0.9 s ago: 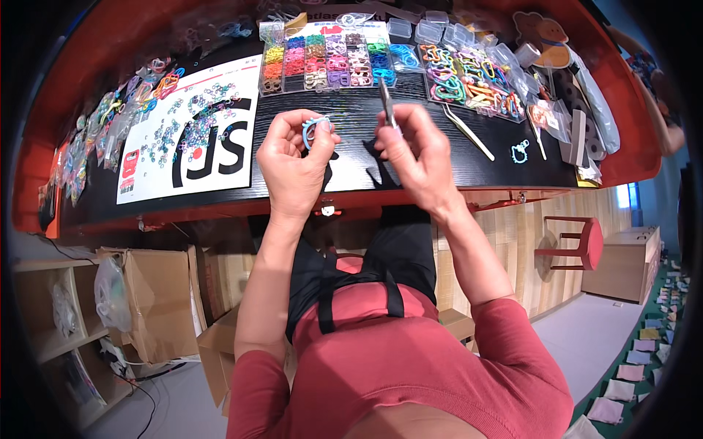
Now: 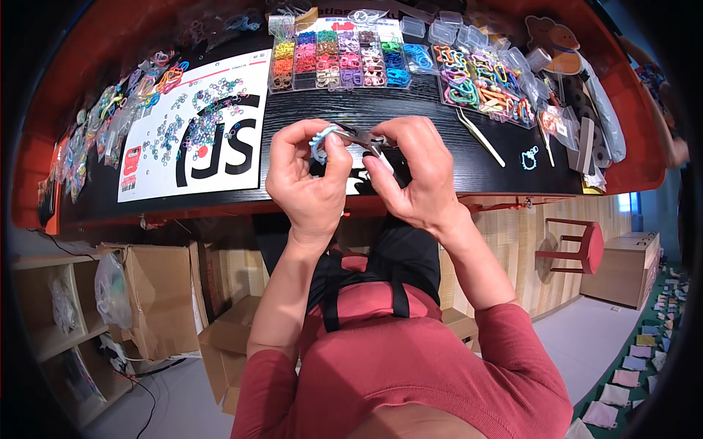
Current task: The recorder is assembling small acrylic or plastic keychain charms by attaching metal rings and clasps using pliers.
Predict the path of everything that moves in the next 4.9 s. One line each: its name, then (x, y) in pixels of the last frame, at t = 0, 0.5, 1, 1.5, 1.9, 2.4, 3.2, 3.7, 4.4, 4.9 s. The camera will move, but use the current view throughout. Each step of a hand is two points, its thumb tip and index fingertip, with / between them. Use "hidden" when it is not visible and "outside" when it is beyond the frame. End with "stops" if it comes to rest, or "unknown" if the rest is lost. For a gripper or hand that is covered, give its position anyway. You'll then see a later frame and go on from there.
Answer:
light blue keychain clasp: (322, 142) (324, 153) (319, 163) (321, 164) (325, 161) (339, 148) (334, 150) stops
small metal pliers: (366, 139) (372, 151) (373, 159) (375, 157) (376, 155) (381, 150) (379, 148) (377, 153) (376, 149) (371, 148)
left hand: (334, 137)/(320, 123) (340, 151)/(318, 137) (342, 158)/(315, 143) (345, 155)/(316, 144) (346, 152)/(320, 140) (351, 142)/(335, 133) (350, 139)/(333, 132) (350, 142)/(330, 133) (342, 141)/(333, 128) (339, 142)/(335, 131)
right hand: (369, 162)/(383, 132) (373, 170)/(388, 139) (375, 175)/(388, 144) (379, 171)/(393, 145) (381, 168)/(395, 144) (383, 165)/(393, 151) (381, 167)/(389, 147) (379, 168)/(388, 153) (378, 167)/(385, 159) (382, 166)/(379, 173)

